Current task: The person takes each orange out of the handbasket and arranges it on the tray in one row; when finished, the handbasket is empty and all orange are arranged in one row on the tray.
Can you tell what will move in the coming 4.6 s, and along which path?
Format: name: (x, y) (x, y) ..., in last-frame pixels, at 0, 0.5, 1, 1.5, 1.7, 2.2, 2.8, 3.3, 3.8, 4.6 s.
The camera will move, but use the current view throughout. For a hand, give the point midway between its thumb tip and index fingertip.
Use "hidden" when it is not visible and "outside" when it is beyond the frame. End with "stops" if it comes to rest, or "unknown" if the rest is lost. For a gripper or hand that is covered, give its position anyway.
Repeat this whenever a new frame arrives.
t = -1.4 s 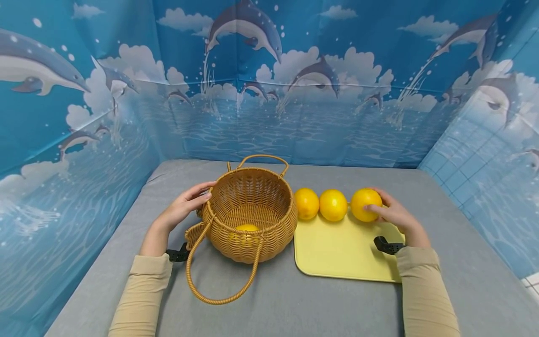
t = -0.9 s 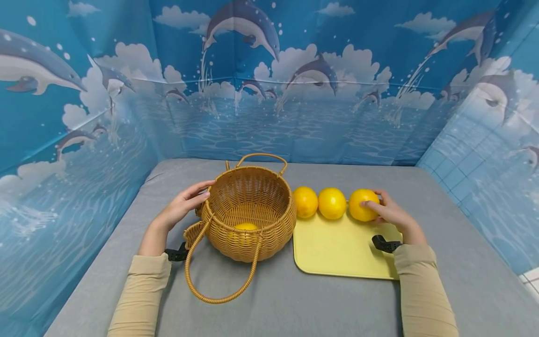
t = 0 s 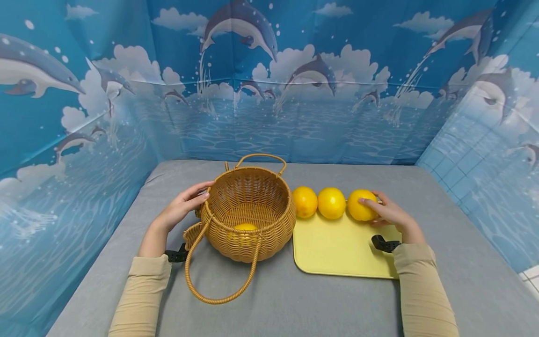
right hand: (373, 197) (372, 194) (372, 194) (370, 193) (371, 193) (371, 192) (377, 183) (355, 172) (292, 167) (243, 198)

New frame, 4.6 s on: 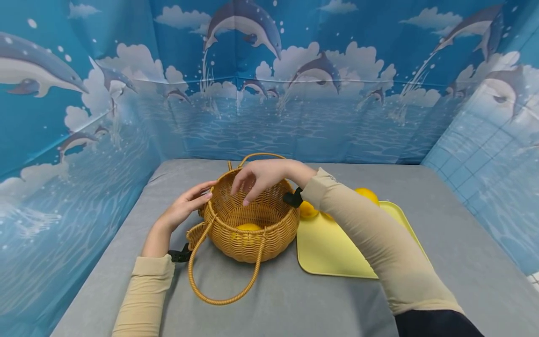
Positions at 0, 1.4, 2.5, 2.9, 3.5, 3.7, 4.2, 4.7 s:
yellow orange: (248, 232) (247, 233) (248, 231) (248, 230) (246, 226) (245, 225) (242, 224) (242, 221)
right hand: (246, 198) (250, 222) (255, 223) (257, 222) (252, 221) (249, 218) stops

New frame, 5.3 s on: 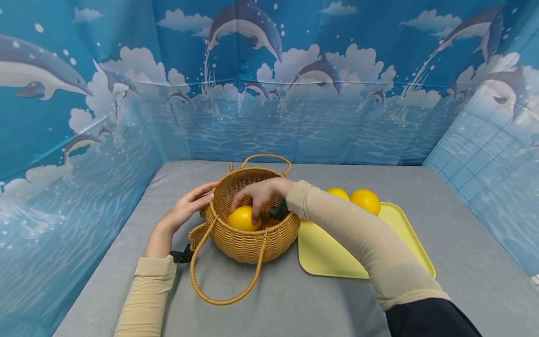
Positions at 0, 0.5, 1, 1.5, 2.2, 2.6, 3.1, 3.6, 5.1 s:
yellow orange: (244, 219) (245, 219) (248, 217) (243, 212) (263, 184) (303, 180) (364, 191) (394, 196) (398, 207)
right hand: (250, 217) (249, 218) (251, 217) (245, 210) (269, 179) (313, 178) (374, 187) (406, 193) (411, 201)

